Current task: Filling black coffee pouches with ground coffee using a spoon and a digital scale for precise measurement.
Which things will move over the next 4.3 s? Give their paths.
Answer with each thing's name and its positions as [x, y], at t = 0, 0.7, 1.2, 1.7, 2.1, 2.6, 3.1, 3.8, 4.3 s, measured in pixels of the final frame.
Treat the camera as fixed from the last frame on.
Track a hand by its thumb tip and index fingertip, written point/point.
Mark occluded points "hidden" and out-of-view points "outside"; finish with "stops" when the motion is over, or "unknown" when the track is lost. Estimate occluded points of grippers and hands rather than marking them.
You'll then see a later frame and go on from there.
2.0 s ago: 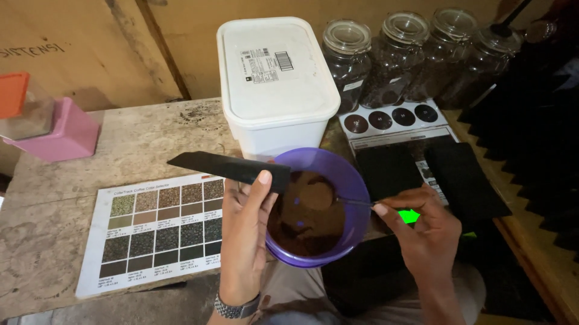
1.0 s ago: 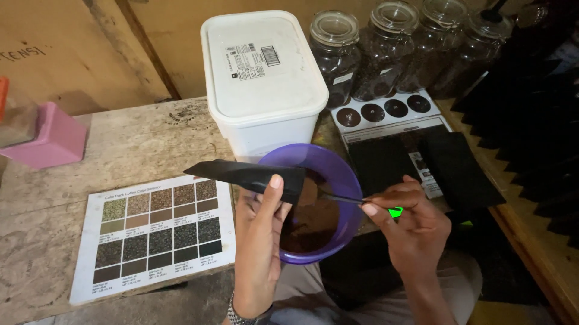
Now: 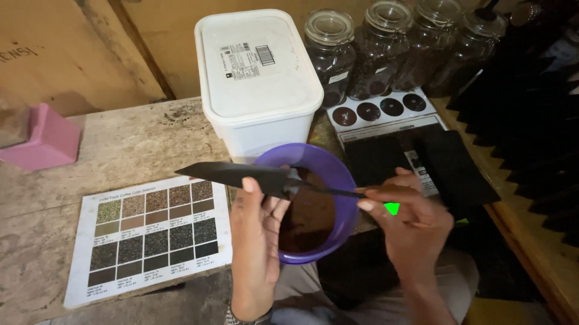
black coffee pouch: [237, 176] [243, 173] [233, 168] [227, 171] [227, 175] [245, 178] [259, 182] [218, 174] [213, 175]
metal spoon: [326, 190] [337, 195] [357, 187] [318, 185] [324, 187] [345, 195] [328, 191] [338, 179] [309, 180]
left hand: [248, 182]/[271, 173] [258, 178]/[272, 165] [251, 171]/[267, 163] [245, 174]/[257, 160] [260, 176]/[241, 156] [270, 177]/[266, 168] [282, 183]/[279, 163] [241, 171]/[244, 178] [236, 174]/[232, 156]
right hand: [356, 202]/[369, 197] [375, 214]/[381, 208] [376, 200]/[383, 188] [321, 194]/[326, 193] [348, 191]/[352, 189] [384, 202]/[389, 198] [337, 199]/[344, 193] [354, 188]/[357, 181] [315, 186]/[316, 182]

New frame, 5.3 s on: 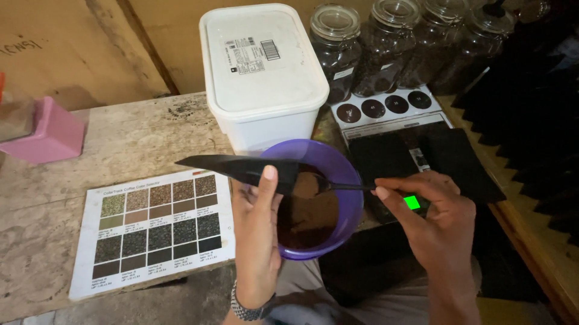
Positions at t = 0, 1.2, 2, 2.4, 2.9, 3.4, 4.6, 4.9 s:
black coffee pouch: [241, 170] [217, 172] [217, 171] [219, 171] [240, 172] [275, 183] [216, 176] [215, 178]
metal spoon: [338, 187] [336, 182] [314, 188] [325, 187] [342, 191] [338, 194] [314, 196] [325, 196]
left hand: [268, 169]/[251, 148] [238, 171]/[234, 155] [240, 172]/[234, 154] [249, 168]/[235, 155] [269, 172]/[250, 149] [299, 188]/[294, 166] [240, 176]/[233, 154] [247, 176]/[238, 159]
right hand: [380, 191]/[382, 184] [376, 185]/[374, 181] [317, 195]/[317, 194] [351, 194]/[352, 191] [389, 199]/[389, 195] [351, 207]/[347, 197] [330, 204]/[326, 200] [361, 199]/[359, 195]

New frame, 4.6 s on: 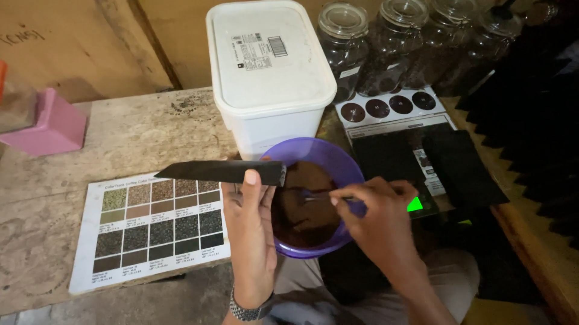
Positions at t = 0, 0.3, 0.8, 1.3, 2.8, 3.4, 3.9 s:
black coffee pouch: [223, 172] [222, 174] [250, 179] [263, 180] [319, 176] [313, 169] [326, 155]
metal spoon: [320, 194] [332, 195] [352, 189] [336, 190] hidden [347, 210] [347, 210]
left hand: [249, 172]/[241, 150] [255, 173]/[245, 155] [290, 181]/[261, 160] [285, 185]/[281, 166] [274, 169]/[351, 188] [315, 186]/[241, 147] [298, 181]/[268, 140]
right hand: [336, 203]/[333, 198] [368, 199]/[367, 195] [396, 195]/[400, 190] [365, 205]/[360, 192] [386, 177]/[383, 172] [354, 161]/[352, 157] [378, 149]/[381, 144]

